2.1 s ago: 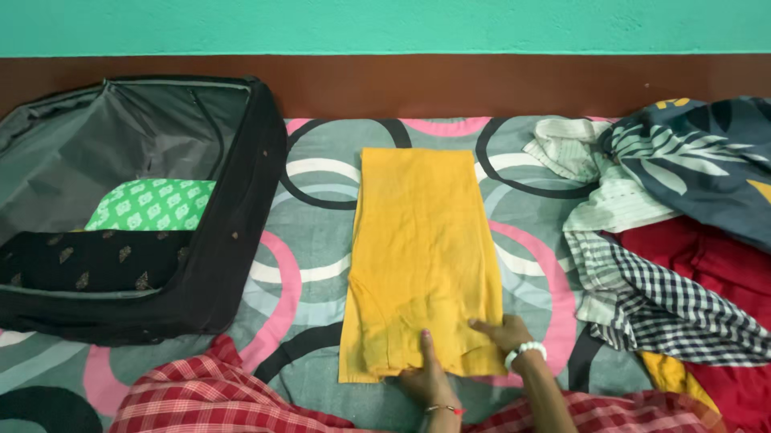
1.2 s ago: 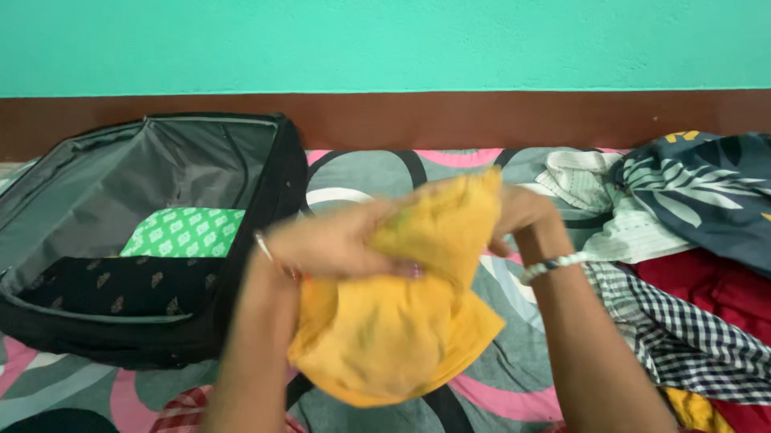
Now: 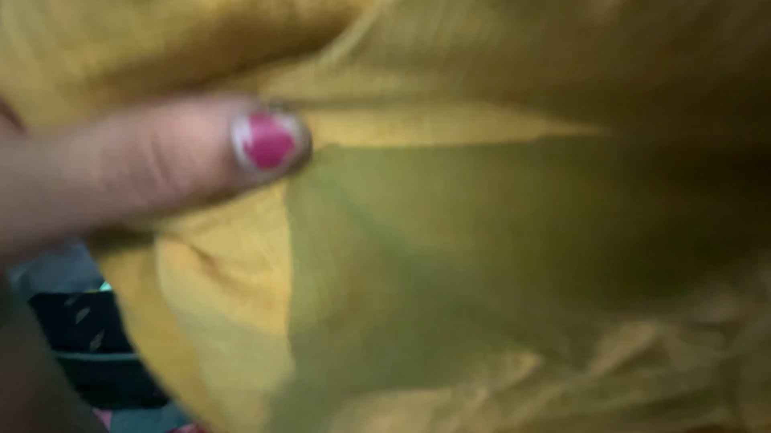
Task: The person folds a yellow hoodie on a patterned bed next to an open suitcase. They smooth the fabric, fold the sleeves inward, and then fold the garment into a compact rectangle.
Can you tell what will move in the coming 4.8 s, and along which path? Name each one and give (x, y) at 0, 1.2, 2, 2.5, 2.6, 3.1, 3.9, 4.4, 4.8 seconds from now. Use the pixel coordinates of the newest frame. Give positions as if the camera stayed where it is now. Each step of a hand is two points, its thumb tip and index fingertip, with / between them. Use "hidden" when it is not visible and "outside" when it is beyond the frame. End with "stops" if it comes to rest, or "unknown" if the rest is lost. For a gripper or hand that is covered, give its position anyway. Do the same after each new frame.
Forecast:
yellow garment: (422, 216) (419, 269) (433, 290) (433, 287) (434, 289) (419, 301) (430, 296) (427, 290) (427, 290)
left hand: (312, 226)/(319, 165) (460, 393)/(452, 318) (440, 399)/(440, 396) (435, 390)/(435, 332) (434, 374)/(437, 325) (470, 403)/(440, 320) (434, 431)/(422, 371) (449, 319)/(429, 287) (416, 308)/(389, 285)
right hand: (476, 155)/(472, 70) (510, 337)/(528, 332) (560, 371)/(571, 341) (461, 386)/(464, 325) (460, 393)/(465, 329) (465, 399)/(474, 326) (495, 400)/(502, 330) (450, 311)/(457, 279) (458, 298)/(472, 267)

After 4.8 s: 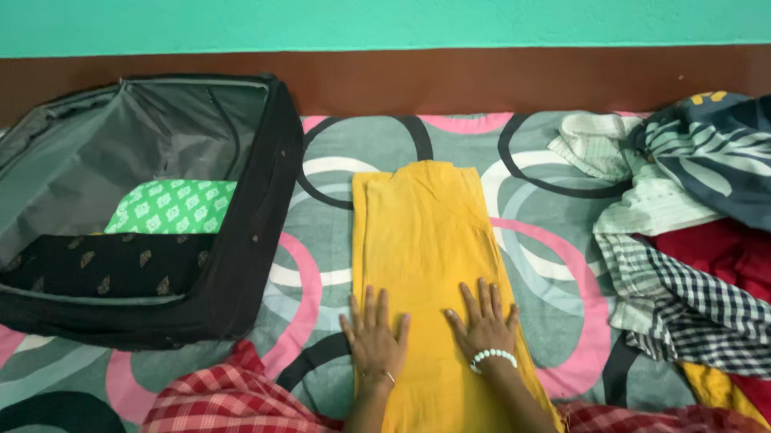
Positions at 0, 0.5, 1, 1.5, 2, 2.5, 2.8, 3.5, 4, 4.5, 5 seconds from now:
left hand: (407, 315)/(382, 288) (378, 310)/(353, 290) (453, 348)/(432, 316) (444, 356)/(428, 330) (420, 355)/(399, 327) (386, 359)/(353, 338) (369, 355)/(335, 332) (414, 310)/(391, 282) (383, 298)/(341, 289) (436, 275)/(426, 249) (410, 253)/(390, 226)
right hand: (449, 311)/(466, 282) (470, 310)/(491, 283) (471, 318)/(492, 291) (448, 363)/(452, 330) (472, 357)/(483, 325) (507, 352)/(524, 325) (516, 344)/(547, 321) (466, 314)/(478, 286) (506, 296)/(536, 277) (438, 284)/(439, 256) (445, 262)/(469, 233)

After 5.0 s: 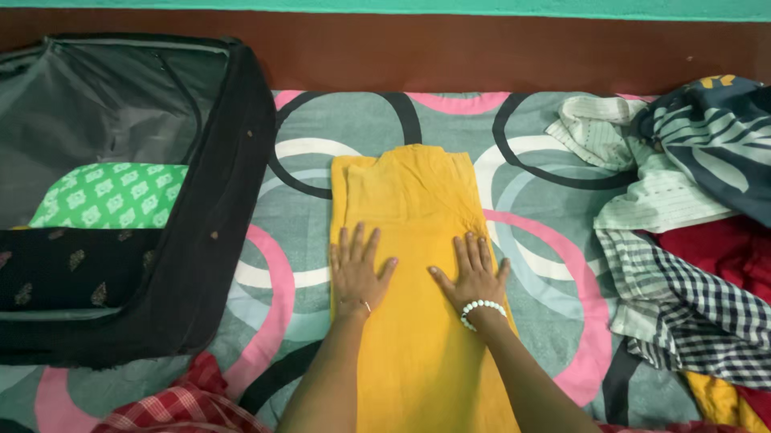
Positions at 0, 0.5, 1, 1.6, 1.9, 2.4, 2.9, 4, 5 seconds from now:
yellow garment: (419, 301) (419, 301) (419, 301) (419, 301) (419, 301) (419, 301) (419, 301) (419, 301) (429, 261)
left hand: (394, 259)/(372, 228) (337, 247)/(317, 226) (428, 284)/(421, 260) (344, 296)/(323, 274) (419, 340)/(410, 322) (385, 369)/(349, 342) (411, 288)/(397, 265) (392, 213)/(377, 188) (386, 190)/(373, 165)
right hand: (432, 270)/(460, 237) (489, 263)/(523, 246) (428, 300)/(431, 270) (489, 306)/(507, 278) (423, 361)/(426, 326) (483, 375)/(502, 341) (428, 293)/(431, 267) (422, 206)/(430, 181) (432, 182)/(445, 159)

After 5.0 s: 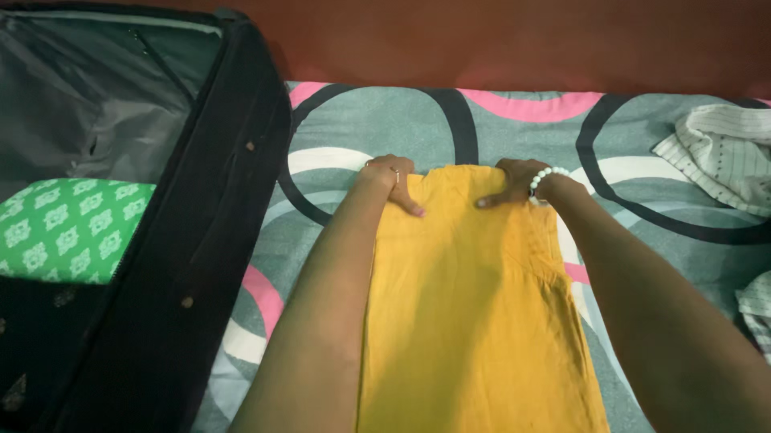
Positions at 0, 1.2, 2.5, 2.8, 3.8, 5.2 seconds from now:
yellow garment: (472, 315) (457, 373) (457, 389) (457, 389) (457, 389) (457, 400)
left hand: (419, 217)/(403, 181) (377, 340)/(386, 325) (455, 298)/(449, 261) (463, 300)/(452, 262) (429, 293)/(417, 257) (352, 253)/(343, 268)
right hand: (480, 208)/(497, 176) (530, 355)/(512, 334) (455, 292)/(465, 259) (469, 281)/(488, 256) (457, 304)/(460, 270) (457, 304)/(460, 269)

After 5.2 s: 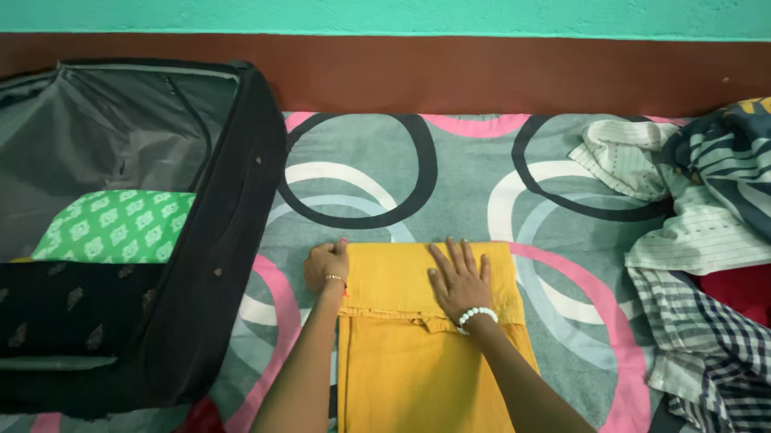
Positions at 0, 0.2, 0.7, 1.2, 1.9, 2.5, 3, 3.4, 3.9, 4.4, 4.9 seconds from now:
left hand: (347, 239)/(339, 253) (351, 259)/(332, 265) (405, 254)/(388, 231) (439, 276)/(430, 247) (431, 273)/(430, 250) (429, 273)/(427, 247) (432, 277)/(426, 247) (430, 278)/(424, 245) (400, 251)/(388, 226) (384, 249)/(363, 227) (399, 264)/(373, 229)
right hand: (433, 273)/(434, 245) (434, 273)/(436, 245) (435, 276)/(435, 247) (439, 277)/(440, 247) (441, 269)/(454, 244) (467, 266)/(488, 243) (472, 273)/(499, 251) (432, 271)/(436, 244) (426, 272)/(434, 244) (428, 274)/(438, 245) (428, 267)/(439, 240)

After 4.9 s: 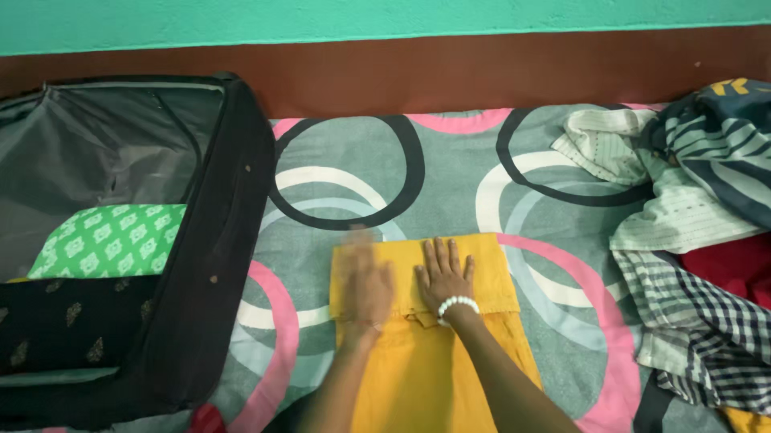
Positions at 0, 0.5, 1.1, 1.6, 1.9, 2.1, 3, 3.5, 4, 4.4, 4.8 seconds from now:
left hand: (391, 265)/(365, 231) (420, 277)/(406, 245) (417, 269)/(402, 243) (419, 267)/(400, 240) (427, 269)/(404, 241) (428, 272)/(403, 244) (442, 253)/(418, 230) (353, 246)/(330, 226) (403, 256)/(406, 255) (401, 254)/(400, 238) (399, 256)/(380, 221)
right hand: (420, 266)/(430, 240) (420, 256)/(424, 233) (448, 255)/(468, 232) (450, 261)/(470, 236) (449, 261)/(470, 236) (449, 262)/(470, 237) (453, 262)/(472, 236) stops

